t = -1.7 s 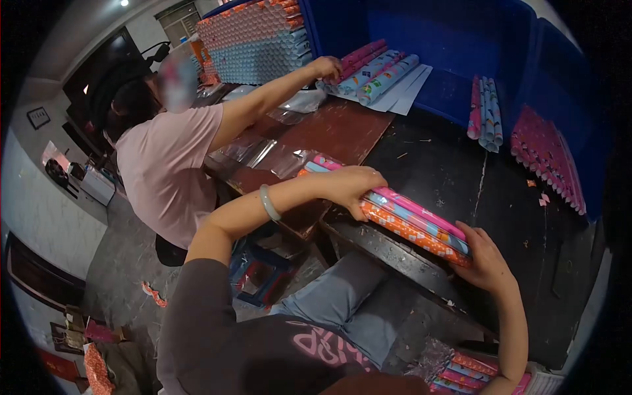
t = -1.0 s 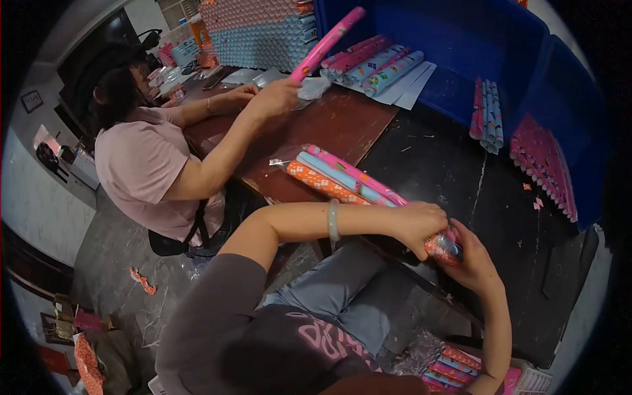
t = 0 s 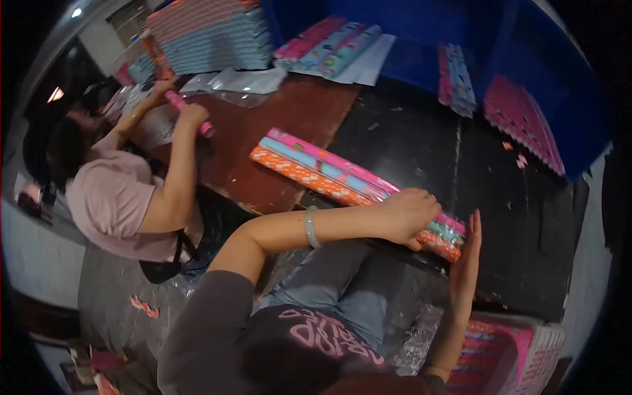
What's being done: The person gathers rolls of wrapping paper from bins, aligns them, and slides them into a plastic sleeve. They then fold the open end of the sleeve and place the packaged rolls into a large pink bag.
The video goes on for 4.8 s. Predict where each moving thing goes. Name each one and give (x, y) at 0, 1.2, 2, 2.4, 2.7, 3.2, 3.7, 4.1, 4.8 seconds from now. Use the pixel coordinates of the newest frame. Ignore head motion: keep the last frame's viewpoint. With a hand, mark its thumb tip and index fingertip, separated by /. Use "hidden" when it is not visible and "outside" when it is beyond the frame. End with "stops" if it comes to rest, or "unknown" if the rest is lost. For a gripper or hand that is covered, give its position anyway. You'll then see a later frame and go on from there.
three wrapping paper rolls in a clear plastic sleeve: (357, 189) (391, 204) (374, 198) (372, 198) (374, 198) (375, 199) (375, 199) (382, 202) (379, 202)
left hand: (417, 246)/(434, 214) (437, 258)/(458, 209) (381, 229)/(395, 176) stops
right hand: (489, 243)/(479, 216) (514, 270)/(514, 261) (483, 239)/(480, 245) (485, 245)/(482, 250) (479, 257)/(478, 260) (476, 264)/(476, 269) (471, 256)/(473, 273) (496, 265)/(488, 259) (474, 252)/(471, 261)

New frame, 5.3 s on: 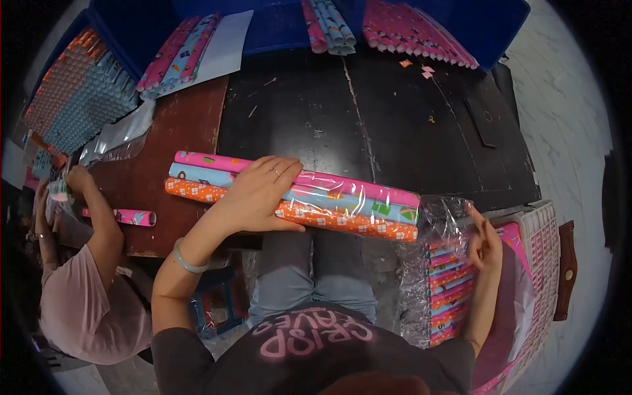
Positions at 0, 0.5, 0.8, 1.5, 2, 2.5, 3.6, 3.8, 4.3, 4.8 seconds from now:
three wrapping paper rolls in a clear plastic sleeve: (292, 196) (307, 201) (294, 205) (316, 236) (416, 311) (470, 279) (472, 274) stops
left hand: (302, 225)/(298, 163) (300, 231)/(305, 166) (302, 236)/(306, 173) (293, 301)/(306, 277) (414, 323)/(416, 316) (426, 296)/(424, 292) (399, 274)/(398, 274) (401, 274)/(400, 274) (400, 274)/(398, 276) (397, 279)/(399, 278)
right hand: (484, 219)/(460, 210) (456, 235)/(469, 212) (467, 236)/(473, 209) (403, 321)/(403, 320) (354, 372)/(355, 367) (420, 291)/(415, 289) (416, 297)/(413, 298) (461, 279)/(469, 277) unknown

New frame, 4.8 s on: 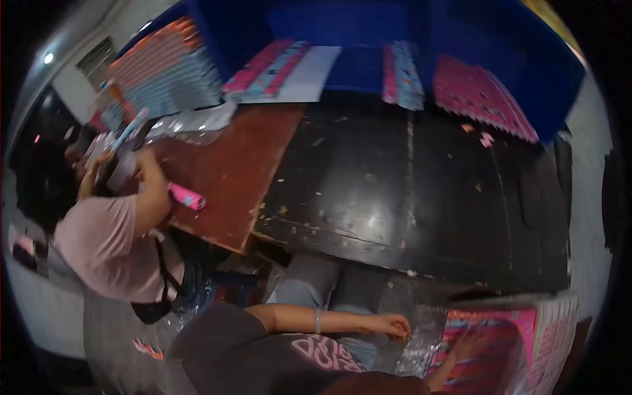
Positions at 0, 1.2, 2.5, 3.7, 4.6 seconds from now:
pair of pink and blue wrapping paper rolls: hidden hidden (168, 166) (201, 163) (202, 159)
left hand: (405, 334)/(407, 334) (214, 209)/(216, 204) (205, 210)/(203, 211) (204, 174)/(200, 152) (203, 169)/(198, 149)
right hand: (480, 321)/(490, 314) (217, 155)/(212, 134) (182, 186)/(182, 163) (235, 179)/(223, 156) (242, 168)/(231, 150)

